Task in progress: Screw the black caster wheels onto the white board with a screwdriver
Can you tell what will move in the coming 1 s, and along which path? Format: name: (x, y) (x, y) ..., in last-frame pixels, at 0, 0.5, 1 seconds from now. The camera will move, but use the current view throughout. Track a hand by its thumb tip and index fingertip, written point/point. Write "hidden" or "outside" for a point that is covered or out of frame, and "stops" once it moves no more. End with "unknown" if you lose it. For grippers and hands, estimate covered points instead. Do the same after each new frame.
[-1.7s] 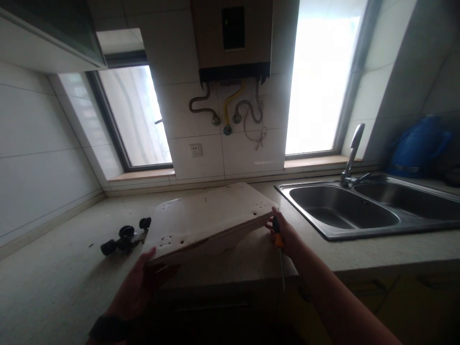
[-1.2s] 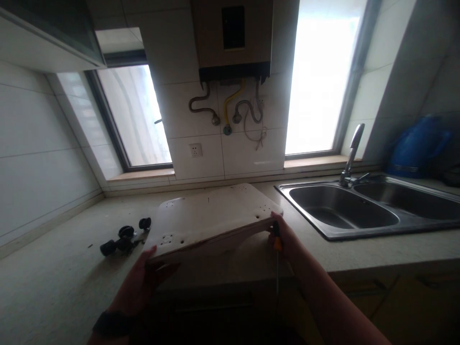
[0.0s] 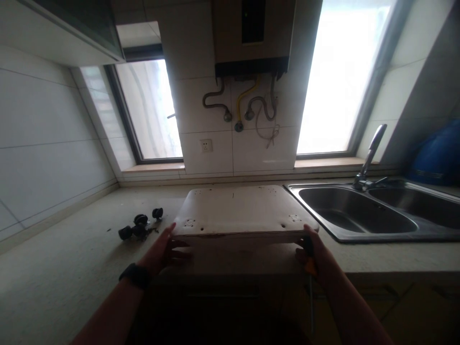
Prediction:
left hand: (178, 225)/(187, 233) (134, 242)/(136, 238) (138, 244)/(139, 238)

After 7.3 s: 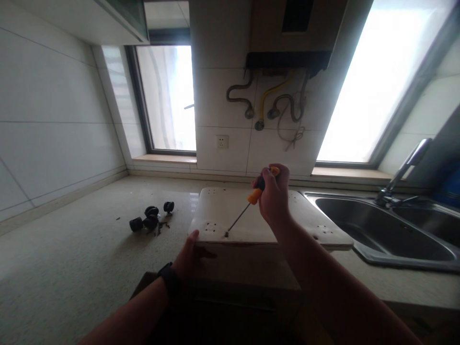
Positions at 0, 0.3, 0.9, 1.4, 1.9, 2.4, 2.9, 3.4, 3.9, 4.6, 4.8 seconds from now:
orange and black screwdriver: (253, 197) (247, 200) (227, 201) (227, 200) (228, 201) (230, 200) (238, 198) (235, 201) (231, 202) (229, 201) (226, 204)
right hand: (265, 170)/(273, 169) (255, 173)/(262, 170) (225, 187)/(217, 162) (227, 179)/(219, 167) (231, 175)/(216, 163) (231, 176)/(221, 165) (238, 178)/(233, 170) (230, 180)/(230, 168) (223, 187)/(229, 176) (222, 179)/(222, 167) (225, 187)/(214, 162)

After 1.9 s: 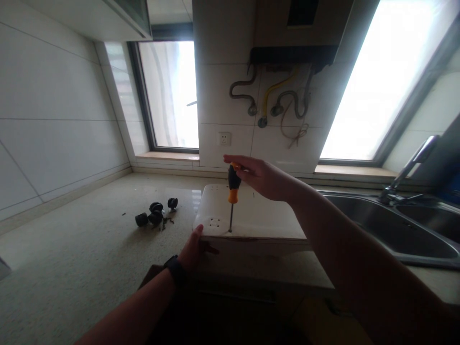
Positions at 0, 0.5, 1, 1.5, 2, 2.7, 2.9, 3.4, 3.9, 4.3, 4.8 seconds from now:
orange and black screwdriver: (233, 196) (235, 195) (242, 194) (239, 196) (236, 198) (234, 196) (231, 199) (234, 197) (231, 200) (230, 200) (227, 198)
right hand: (236, 171)/(222, 159) (236, 172)/(226, 161) (243, 174)/(238, 166) (235, 176)/(235, 165) (229, 183)/(234, 172) (227, 175)/(227, 163) (231, 183)/(220, 158) (233, 176)/(226, 159) (223, 185)/(223, 168) (229, 182)/(225, 165) (226, 176)/(219, 165)

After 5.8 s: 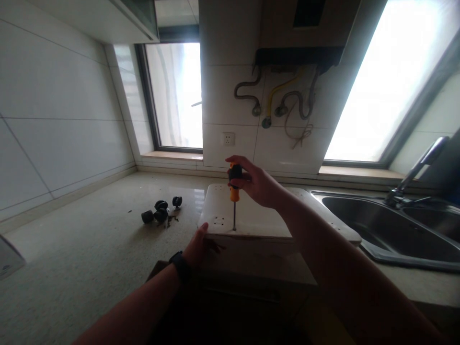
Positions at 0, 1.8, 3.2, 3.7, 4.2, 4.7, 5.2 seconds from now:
orange and black screwdriver: (234, 195) (293, 211) (294, 218) (296, 221) stops
left hand: (208, 222)/(221, 231) (212, 222)/(208, 209) (196, 210)/(201, 210) (159, 211)/(164, 219) (157, 217)/(157, 223) (167, 221)/(162, 223) (169, 212)/(168, 213)
right hand: (231, 183)/(225, 163) (298, 194)/(307, 186) (295, 200)/(301, 191) stops

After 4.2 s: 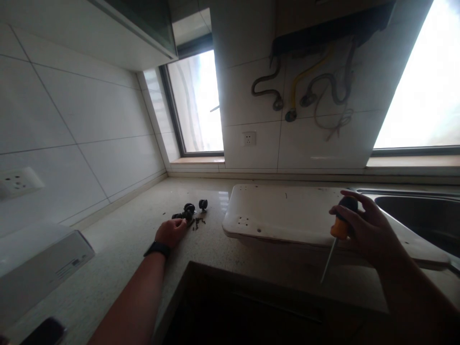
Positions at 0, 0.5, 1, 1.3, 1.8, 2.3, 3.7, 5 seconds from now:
white board: (305, 216) (305, 216) (305, 216) (305, 216) (305, 216) (305, 216) (305, 216) (293, 218)
orange and black screwdriver: (339, 229) (340, 231) (341, 232) (341, 232) (348, 235) (362, 248) (385, 328) (458, 332)
dark metal screw: hidden hidden (197, 214) (210, 206) (231, 209) (251, 220) (295, 282) (341, 252)
left hand: (186, 220)/(186, 226) (195, 223)/(191, 226) (196, 215)/(196, 216) (208, 210)/(208, 211) (227, 213)/(230, 214) (250, 227)/(251, 228) (310, 290)/(317, 284) (382, 259)/(377, 253)

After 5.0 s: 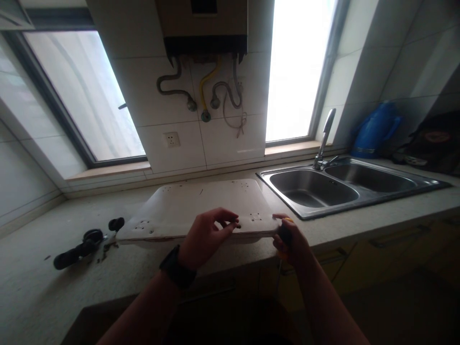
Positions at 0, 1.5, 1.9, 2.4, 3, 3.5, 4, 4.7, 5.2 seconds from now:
orange and black screwdriver: (283, 251) (281, 251) (280, 252) (280, 252) (297, 255) (282, 208) (230, 201) (217, 201) (217, 199)
left hand: (237, 225)/(239, 220) (237, 231)/(242, 229) (236, 232)/(242, 230) (221, 254)/(229, 251) (210, 254)/(210, 234) (211, 255)/(210, 235) (206, 253)/(210, 235) stops
right hand: (282, 219)/(274, 216) (280, 220)/(274, 216) (279, 220)/(274, 217) (279, 220)/(273, 216) (274, 216)/(275, 220) (290, 182)/(300, 166) (232, 183)/(239, 164) (214, 185)/(204, 161) (217, 176)/(201, 160)

